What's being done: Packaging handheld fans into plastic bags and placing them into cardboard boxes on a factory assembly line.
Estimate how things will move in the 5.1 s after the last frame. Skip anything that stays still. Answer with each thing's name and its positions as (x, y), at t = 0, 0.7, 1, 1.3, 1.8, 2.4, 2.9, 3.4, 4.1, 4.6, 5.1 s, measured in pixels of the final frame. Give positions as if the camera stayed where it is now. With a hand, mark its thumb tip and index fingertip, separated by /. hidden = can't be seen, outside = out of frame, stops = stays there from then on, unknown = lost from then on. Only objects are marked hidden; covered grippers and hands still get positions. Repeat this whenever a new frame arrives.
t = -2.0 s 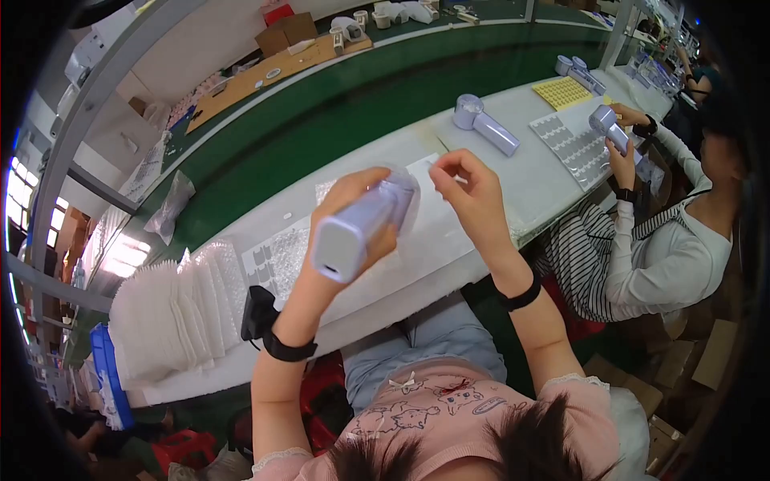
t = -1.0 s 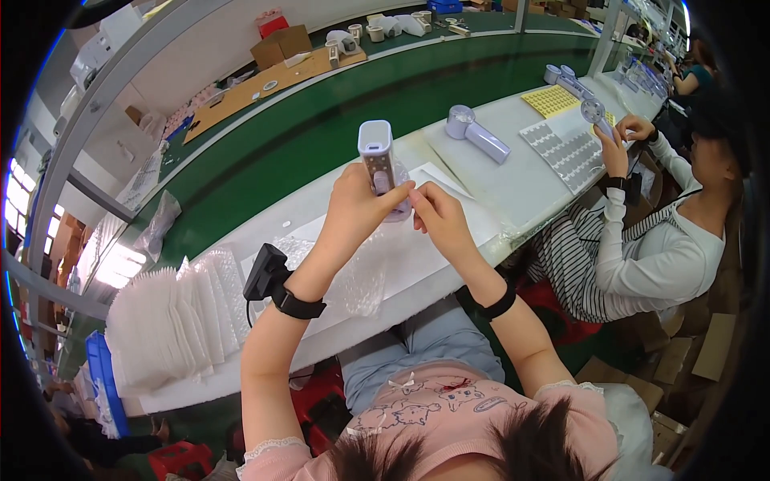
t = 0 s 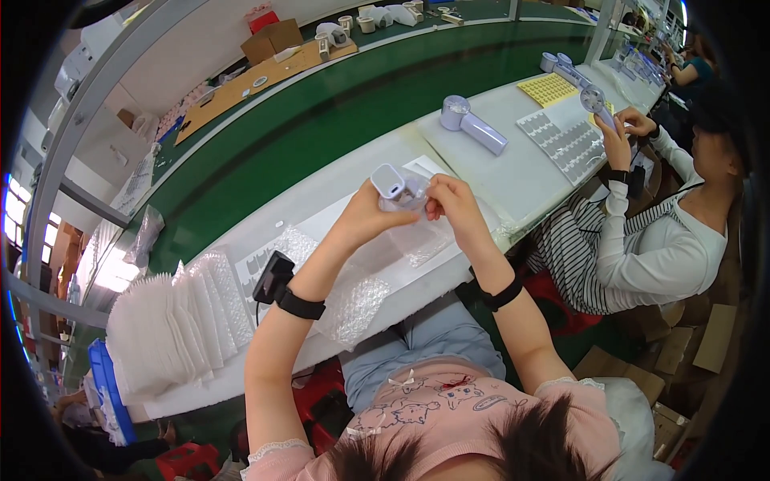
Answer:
lavender handheld fan: (397, 190) (440, 175) (444, 193) (439, 200) (333, 156) (233, 163) (236, 172) (227, 194) stops
clear bubble wrap bag: (415, 231) (413, 230) (417, 231) (421, 224) (340, 162) (238, 160) (236, 172) (224, 197) stops
lavender handheld fan: (470, 124) (470, 124) (470, 124) (470, 124) (470, 124) (470, 124) (470, 124) (470, 124) (470, 124) (476, 121) (486, 192)
clear bubble wrap bag: hidden hidden hidden hidden hidden hidden hidden hidden (212, 298) (188, 232) (345, 255)
left hand: (412, 206)/(405, 192) (420, 190)/(412, 187) (418, 188)/(404, 143) (437, 219)/(419, 147) (276, 211)/(247, 164) (248, 156)/(259, 137) (265, 168)/(265, 144) (245, 281)/(229, 260) (193, 311)/(186, 308) (199, 276)/(190, 266) (377, 280)/(371, 266)
right hand: (427, 189)/(430, 201) (441, 182)/(455, 140) (466, 160)/(472, 125) (455, 176)/(463, 132) (512, 461)/(521, 458) (413, 254)/(408, 245) (428, 267)/(426, 259) (388, 304)/(374, 284) (461, 200)/(460, 166) (486, 140)/(490, 123) (496, 217)/(482, 195)

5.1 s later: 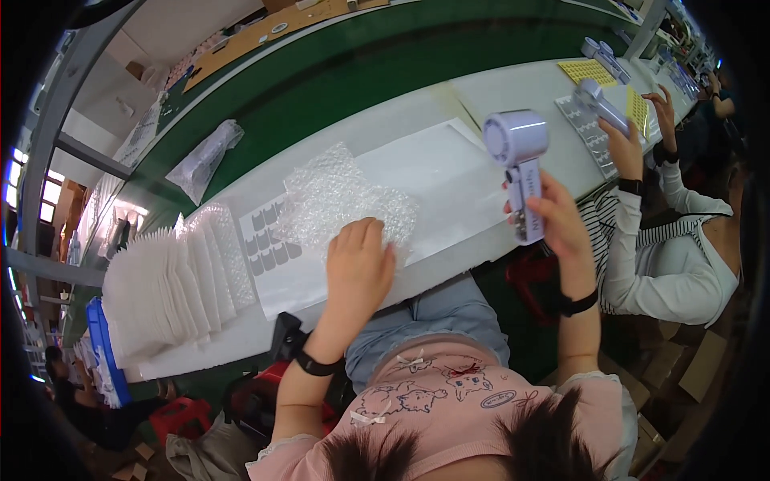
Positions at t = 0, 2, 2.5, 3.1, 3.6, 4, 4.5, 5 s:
lavender handheld fan: (521, 171) (467, 174) (467, 174) (467, 174) (464, 163) (480, 178) (455, 215) (448, 207)
clear bubble wrap bag: (355, 219) (350, 210) (362, 204) (371, 201) (380, 190) (375, 187) (375, 182) (377, 175)
left hand: (387, 251)/(383, 234) (397, 244)/(385, 234) (377, 218)/(369, 210) (402, 221)/(396, 214) (407, 214)/(400, 206) (411, 201)/(399, 204) (401, 193)/(392, 201) (426, 198)/(415, 176)
right hand: (527, 200)/(513, 172) (448, 238)/(439, 228) (421, 255)/(405, 238) (427, 247)/(412, 234) (458, 230)/(451, 204) (499, 210)/(501, 174) (481, 245)/(470, 203) (472, 234)/(462, 194)

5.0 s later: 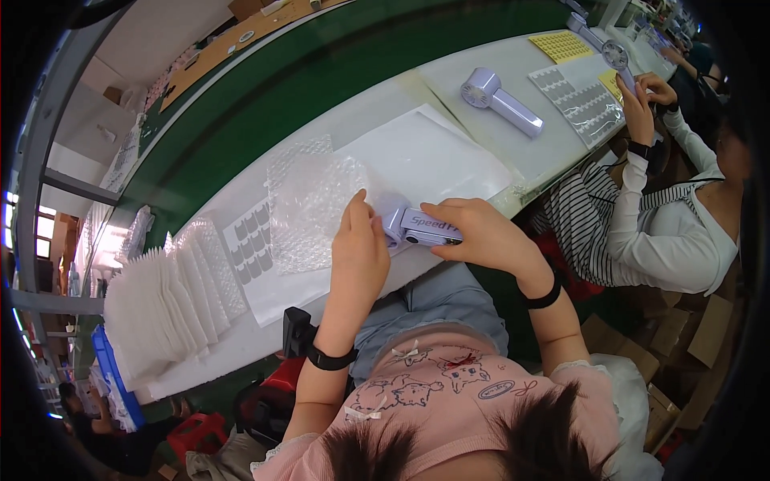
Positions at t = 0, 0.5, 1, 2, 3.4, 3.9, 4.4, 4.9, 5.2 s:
lavender handheld fan: (411, 225) (365, 203) (382, 200) (399, 264) (433, 249) (220, 132) (240, 111) (206, 160) (206, 160)
clear bubble wrap bag: (331, 202) (359, 193) (426, 198) (446, 240) (441, 233) (212, 131) (237, 112) (205, 162) (205, 162)
left hand: (385, 220)/(371, 198) (406, 220)/(376, 188) (399, 232)/(373, 196) (419, 270)/(377, 219) (413, 280)/(365, 221) (224, 165)/(229, 131) (245, 135)/(238, 113) (236, 252)/(219, 254) (238, 271)/(230, 271)
right hand: (438, 251)/(427, 208) (431, 196)/(434, 193) (415, 203)/(418, 206) (416, 202)/(393, 194) (414, 264)/(424, 215) (443, 230)/(435, 216) (443, 228)/(436, 218) (434, 221)/(426, 215) (436, 222)/(428, 219)

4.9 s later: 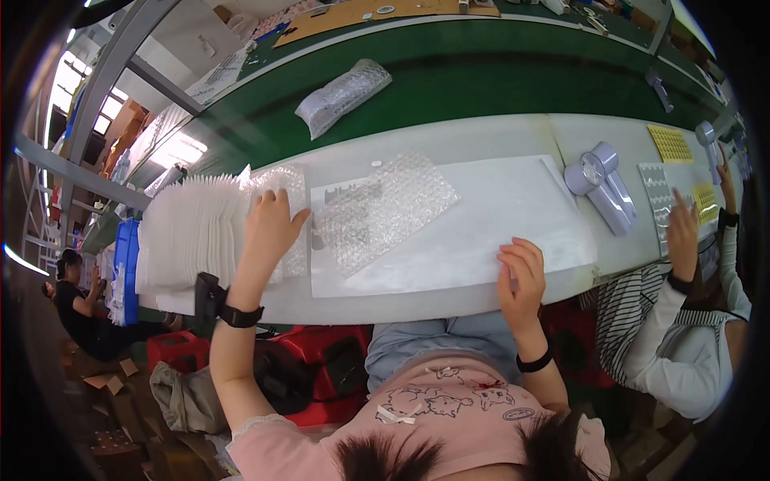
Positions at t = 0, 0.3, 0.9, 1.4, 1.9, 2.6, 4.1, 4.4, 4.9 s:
lavender handheld fan: (598, 192) (598, 192) (598, 192) (598, 192) (591, 184) (562, 249) (496, 276) (491, 272) (503, 275)
clear bubble wrap bag: (283, 216) (271, 209) (461, 246) (453, 247) (423, 233) (429, 221) (408, 239) (409, 233) (427, 218)
left hand: (300, 212)/(282, 206) (294, 230)/(286, 226) (425, 288)/(434, 272) (466, 282)/(472, 252) (443, 275)/(444, 253) (449, 274)/(453, 244) (437, 245)/(438, 244) (436, 243)/(438, 242) (468, 280)/(485, 247)
right hand: (507, 266)/(503, 259) (510, 269)/(505, 263) (507, 261)/(499, 243) (481, 274)/(483, 261) (597, 207)/(608, 185) (572, 254)/(552, 245) (496, 301)/(489, 279) (490, 297)/(486, 278) (502, 275)/(490, 264)

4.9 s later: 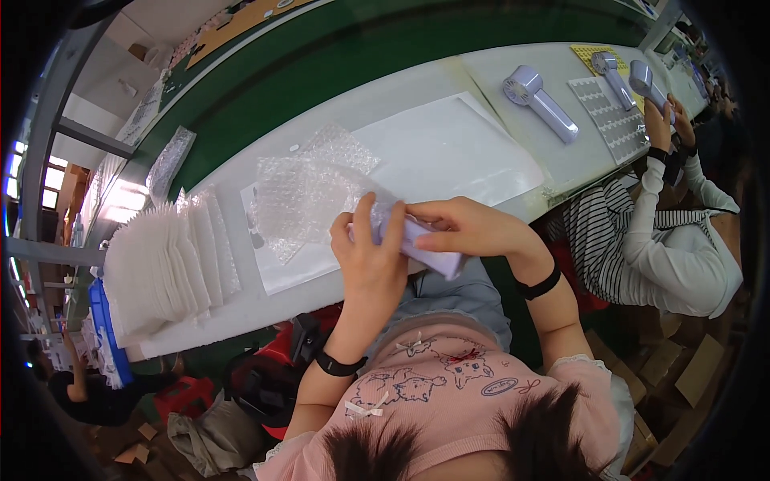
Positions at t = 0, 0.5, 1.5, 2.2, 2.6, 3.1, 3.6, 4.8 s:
lavender handheld fan: (415, 238) (385, 231) (406, 248) (201, 82) (214, 76) (266, 56) (205, 110) (205, 110)
clear bubble wrap bag: (319, 202) (381, 206) (396, 258) (199, 79) (214, 77) (265, 57) (204, 112) (204, 112)
clear bubble wrap bag: (334, 156) (334, 156) (334, 156) (334, 156) (334, 156) (334, 156) (334, 156) (287, 235)
left hand: (394, 249)/(397, 212) (397, 232)/(369, 196) (414, 246)/(398, 242) (182, 68)/(177, 67) (208, 46)/(213, 39) (263, 48)/(267, 39) (292, 118)/(292, 93) (357, 267)/(337, 226)
right hand: (418, 238)/(408, 228) (413, 217)/(417, 221) (438, 281)/(412, 186) (431, 216)/(427, 197) (424, 220)/(422, 203) (423, 220)/(423, 208) (432, 217)/(428, 207) (536, 119)/(547, 100)

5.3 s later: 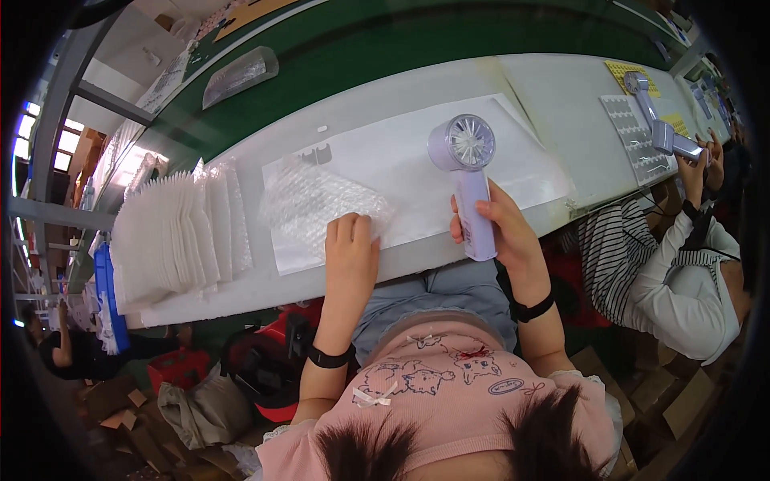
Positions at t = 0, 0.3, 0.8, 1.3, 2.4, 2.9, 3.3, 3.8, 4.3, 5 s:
lavender handheld fan: (469, 180) (500, 174) (492, 183) (440, 199) (443, 222) (430, 223) (433, 226) (374, 226) (453, 193) (410, 293)
clear bubble wrap bag: (325, 204) (371, 201) (357, 202) (350, 197) (345, 203) (338, 202) (340, 210) (369, 194) (394, 215) (399, 308)
left hand: (381, 245)/(373, 224) (316, 240)/(322, 227) (415, 237)/(408, 213) (387, 224)/(387, 222) (388, 216)/(384, 216) (384, 216)/(379, 209) (418, 242)/(414, 197) (414, 232)/(373, 181) (420, 248)/(406, 200) (414, 293)/(406, 279)
right hand: (483, 199)/(460, 188) (505, 194)/(488, 177) (498, 201)/(481, 184) (448, 219)/(434, 202) (467, 253)/(468, 210) (456, 254)/(454, 214) (446, 251)/(438, 209) (419, 229)/(424, 229) (442, 206)/(472, 150) (413, 325)/(405, 274)

